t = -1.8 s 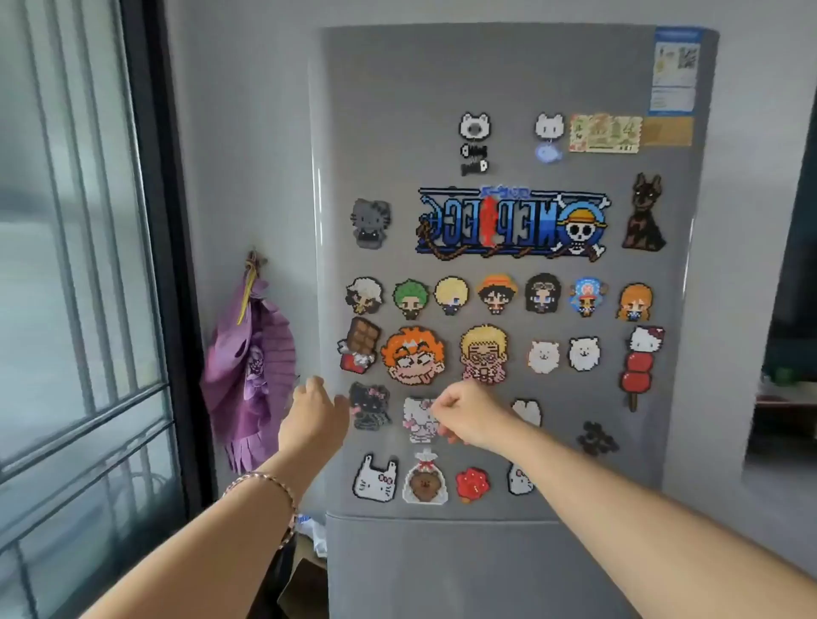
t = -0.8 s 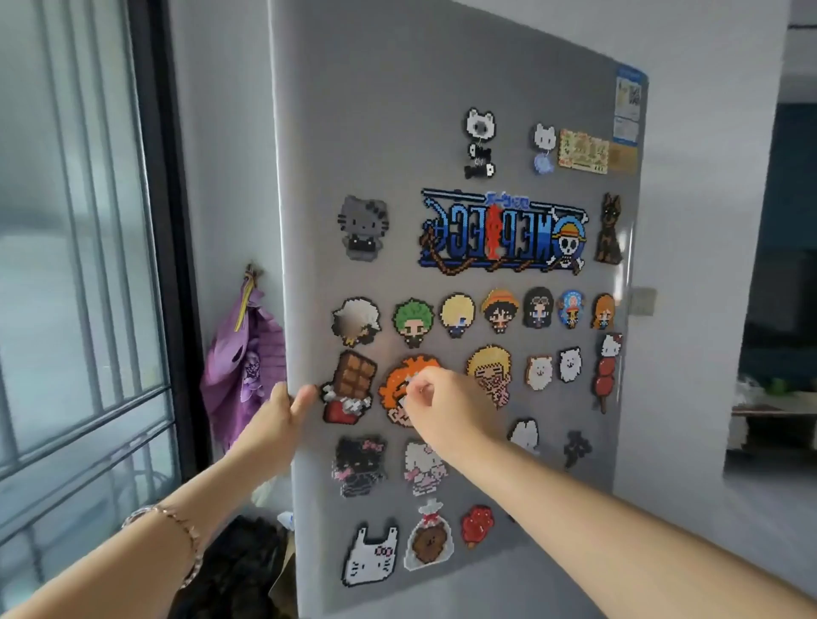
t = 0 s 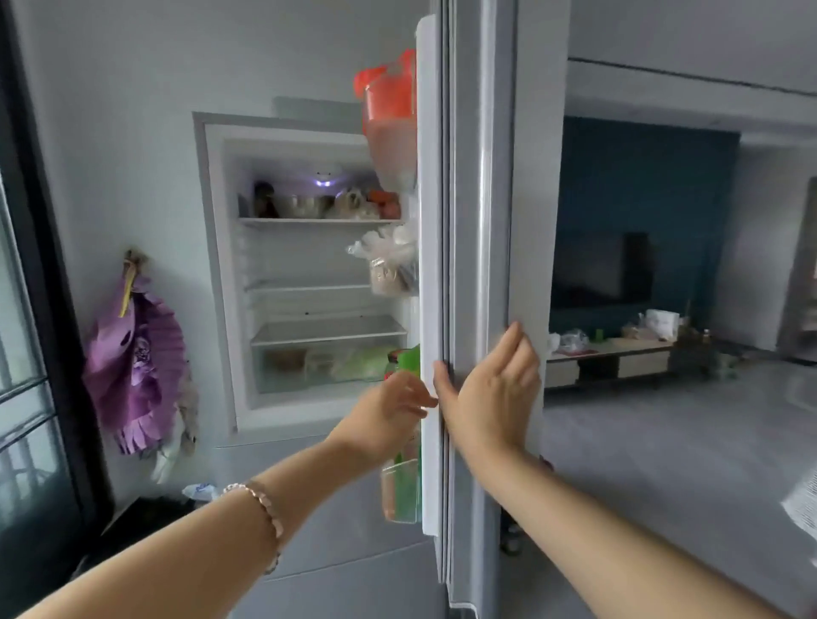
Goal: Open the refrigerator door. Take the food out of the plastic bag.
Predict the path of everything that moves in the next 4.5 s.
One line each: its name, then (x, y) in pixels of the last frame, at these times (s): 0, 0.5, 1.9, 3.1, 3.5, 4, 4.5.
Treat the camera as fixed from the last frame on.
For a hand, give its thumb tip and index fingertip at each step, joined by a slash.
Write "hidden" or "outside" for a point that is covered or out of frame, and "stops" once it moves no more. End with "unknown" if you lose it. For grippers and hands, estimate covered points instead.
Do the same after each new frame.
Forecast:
gray refrigerator door with magnets: (457, 306) (556, 291) hidden hidden hidden hidden hidden
left hand: (394, 412)/(426, 402) (525, 388)/(526, 393) unknown
right hand: (428, 374)/(503, 340) (640, 345)/(713, 310) unknown

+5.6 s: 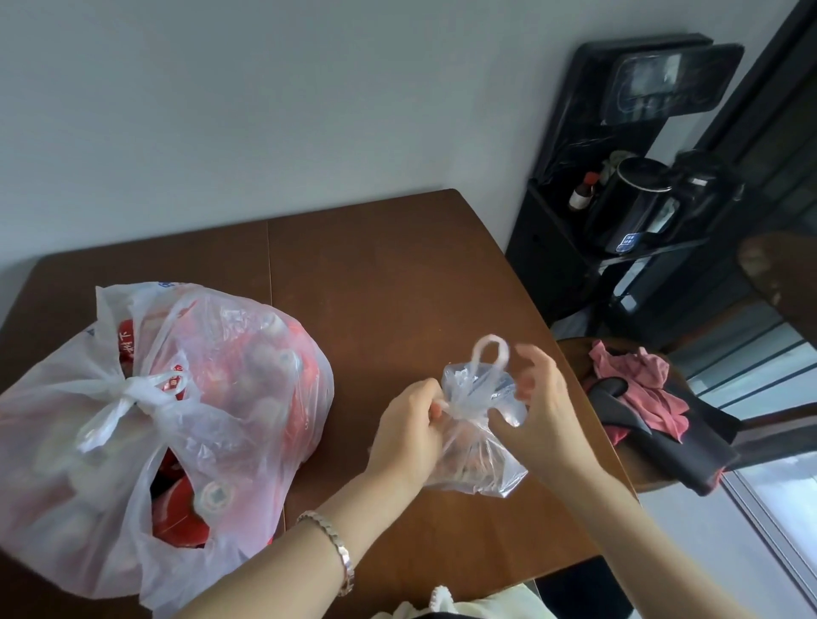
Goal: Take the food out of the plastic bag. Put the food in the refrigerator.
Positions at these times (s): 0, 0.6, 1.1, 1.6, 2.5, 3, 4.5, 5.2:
small clear plastic bag: (472, 440) (480, 452) (444, 415) (457, 382) (519, 339) (519, 339) (519, 339) hidden
plastic-wrapped carrots: (475, 466) (480, 454) (446, 424) (444, 389) (443, 362) (347, 395) (426, 353) hidden
wrapped half eggplant: hidden hidden (397, 410) (406, 369) (411, 399) (413, 412) (571, 359) hidden
whole round dark eggplant: hidden (493, 412) (481, 386) (472, 365) (480, 373) (484, 376) (484, 376) hidden
left hand: (438, 408)/(437, 422) (402, 429)/(437, 433) (325, 374)/(319, 373) (375, 310)/(384, 338) (481, 323)/(437, 293) (350, 301)/(374, 333) (478, 244)/(457, 296) unknown
right hand: (489, 413)/(513, 356) (563, 339)/(545, 359) (550, 301)/(540, 270) (578, 314)/(573, 256) (433, 377)/(444, 343) (393, 387)/(425, 389) (521, 418)/(619, 287) unknown

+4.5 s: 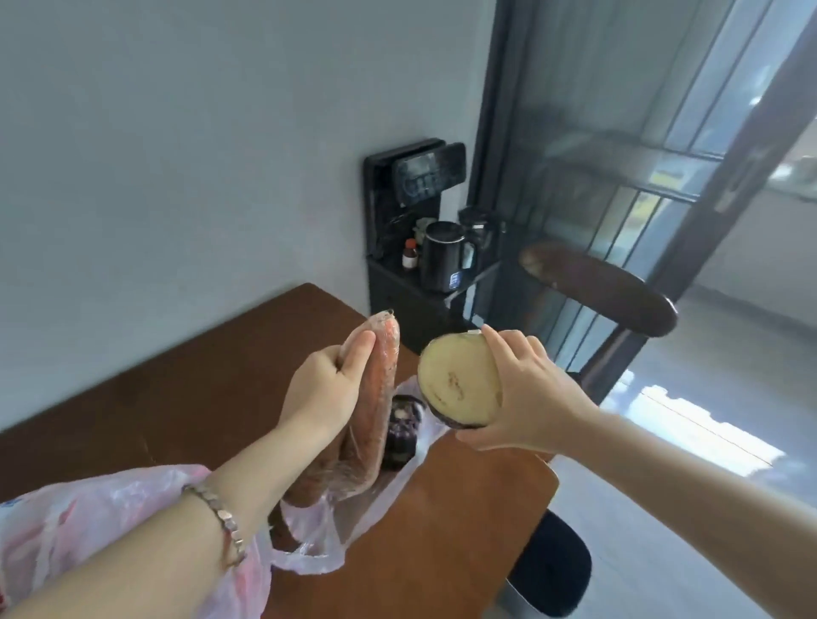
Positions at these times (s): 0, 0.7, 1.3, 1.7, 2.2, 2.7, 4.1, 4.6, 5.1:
plastic-wrapped carrots: (357, 421) outside hidden hidden hidden hidden hidden hidden hidden

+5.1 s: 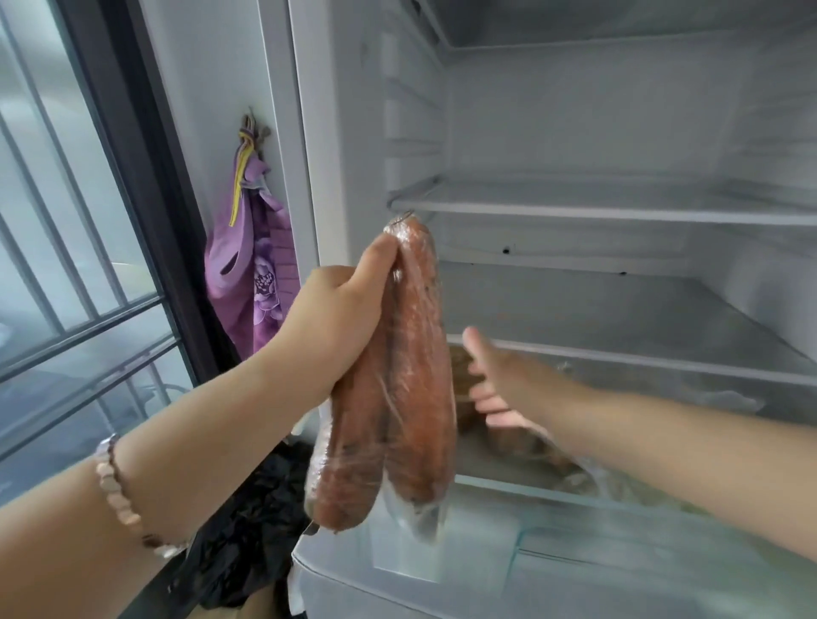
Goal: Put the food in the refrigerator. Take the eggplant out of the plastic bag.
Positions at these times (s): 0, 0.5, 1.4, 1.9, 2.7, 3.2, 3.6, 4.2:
plastic-wrapped carrots: (389, 383) (525, 112) (497, 0) outside hidden hidden hidden hidden
left hand: (392, 223)/(393, 284) outside/(530, 59) outside outside unknown
right hand: (452, 328)/(447, 371) (550, 163)/outside outside outside unknown

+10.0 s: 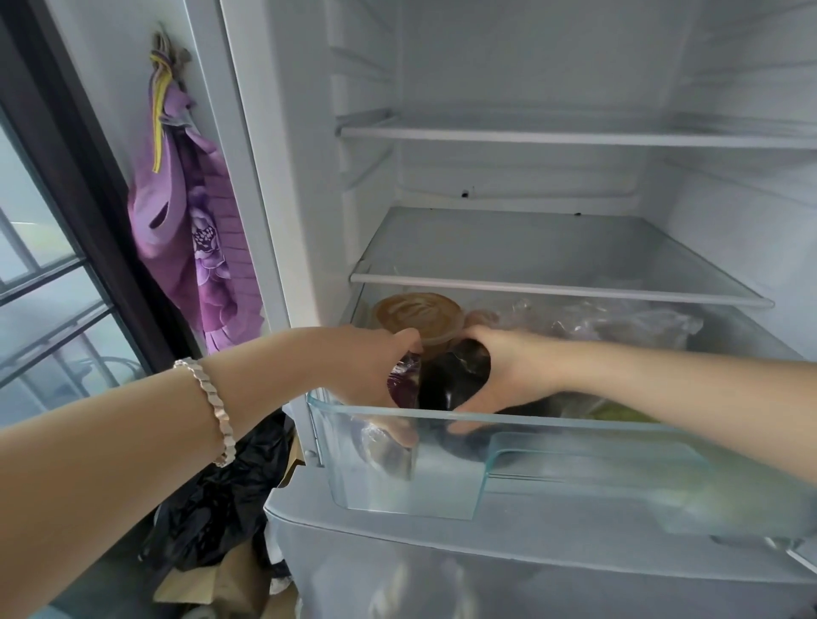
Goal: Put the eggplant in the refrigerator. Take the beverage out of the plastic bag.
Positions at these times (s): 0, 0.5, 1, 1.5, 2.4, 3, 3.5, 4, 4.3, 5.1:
wrapped half eggplant: (396, 408) (392, 411) (383, 419) (383, 419) (383, 419) (383, 419) hidden hidden hidden hidden
whole round dark eggplant: (456, 383) (457, 389) (490, 400) (482, 402) (500, 299) (500, 299) hidden hidden hidden hidden
clear crisper drawer: (562, 466) (562, 466) (562, 466) (562, 466) (556, 356) (538, 329) (644, 357) hidden hidden hidden
left hand: (418, 439)/(425, 349) (419, 442)/(420, 355) (516, 370)/(483, 351) (542, 420)/(497, 350) (515, 342)/(489, 236) (478, 316)/(488, 244) (363, 485)/(338, 474) unknown
right hand: (440, 434)/(439, 346) (431, 433)/(469, 328) (570, 341)/(585, 360) (579, 393)/(614, 420) (562, 282)/(573, 282) (533, 319)/(543, 287) (450, 427)/(439, 422) unknown

